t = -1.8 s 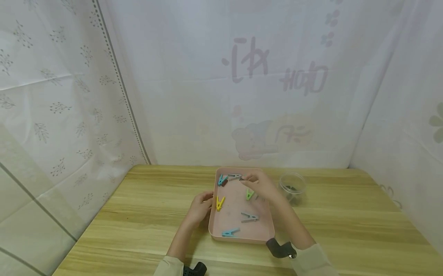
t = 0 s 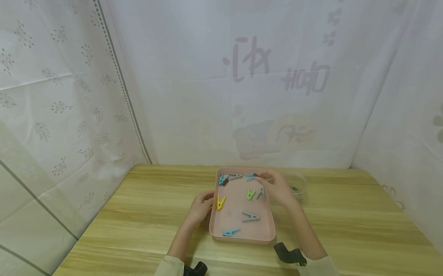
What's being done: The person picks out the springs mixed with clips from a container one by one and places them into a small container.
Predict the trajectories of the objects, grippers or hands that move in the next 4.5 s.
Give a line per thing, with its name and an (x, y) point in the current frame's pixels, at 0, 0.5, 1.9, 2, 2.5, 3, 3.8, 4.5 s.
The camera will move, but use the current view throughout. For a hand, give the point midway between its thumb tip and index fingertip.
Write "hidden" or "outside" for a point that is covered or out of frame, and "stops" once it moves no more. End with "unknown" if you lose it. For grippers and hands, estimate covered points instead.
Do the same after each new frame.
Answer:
small dark metal spring: (255, 175) (259, 175) (270, 172) (271, 172) (275, 172) (280, 172) (288, 172) (294, 172)
right hand: (265, 177) (269, 176) (280, 174) (281, 174) (285, 173) (289, 173) (297, 173) (304, 173)

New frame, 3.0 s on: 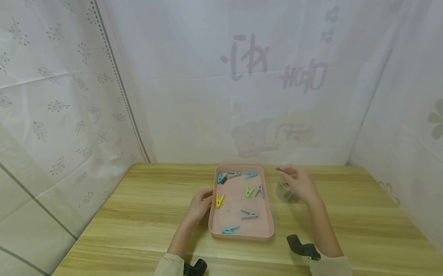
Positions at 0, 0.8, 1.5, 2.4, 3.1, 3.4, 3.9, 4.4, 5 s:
small dark metal spring: (278, 169) (286, 169) (292, 170) (294, 174) (292, 177) (291, 178) hidden hidden hidden
right hand: (287, 170) (295, 171) (302, 171) (304, 176) (301, 179) (301, 179) (302, 179) (305, 176) (304, 170)

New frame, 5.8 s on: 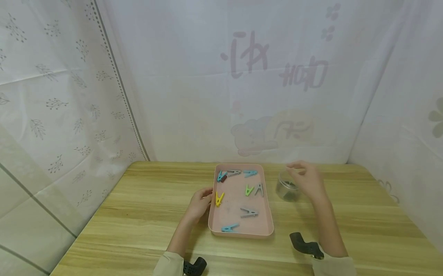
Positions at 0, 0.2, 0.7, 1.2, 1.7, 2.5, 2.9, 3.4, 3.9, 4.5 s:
right hand: (296, 167) (295, 168) (289, 168) (284, 168) (275, 167) (258, 170) (252, 171) (242, 173) (237, 177) (232, 180)

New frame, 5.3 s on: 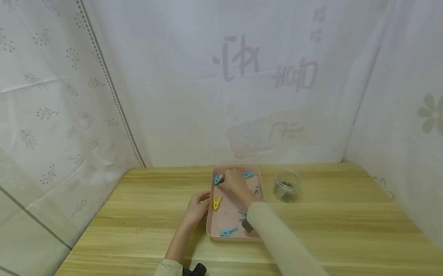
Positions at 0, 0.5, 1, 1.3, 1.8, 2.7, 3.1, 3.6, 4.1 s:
dark brown coil spring: (221, 181) (222, 180) (222, 179) (224, 180) (225, 180) (226, 178) (227, 177) stops
right hand: (228, 187) (232, 187) (231, 186) (231, 183) (231, 183) (232, 182) (232, 181) (235, 181) (236, 180)

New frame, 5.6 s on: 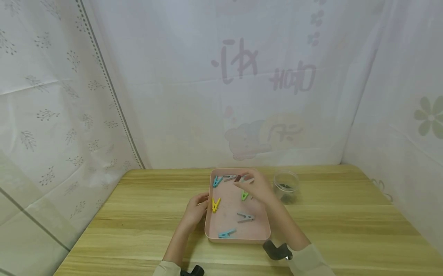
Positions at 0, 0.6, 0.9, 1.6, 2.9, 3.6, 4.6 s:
dark brown coil spring: (237, 179) (243, 180) (245, 180) (247, 181) (257, 178) (265, 176) (274, 175)
right hand: (245, 179) (249, 183) (251, 181) (254, 181) (264, 179) (272, 177) (280, 177)

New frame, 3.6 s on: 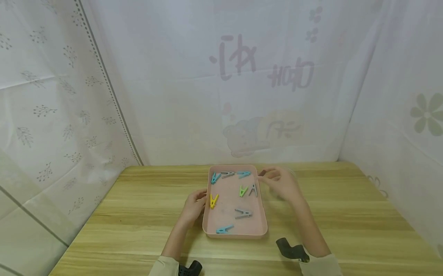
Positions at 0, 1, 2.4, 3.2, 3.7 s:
dark brown coil spring: (262, 173) (271, 172) (286, 170) (284, 173) (283, 174)
right hand: (270, 174) (277, 174) (293, 171) (290, 176) (289, 177)

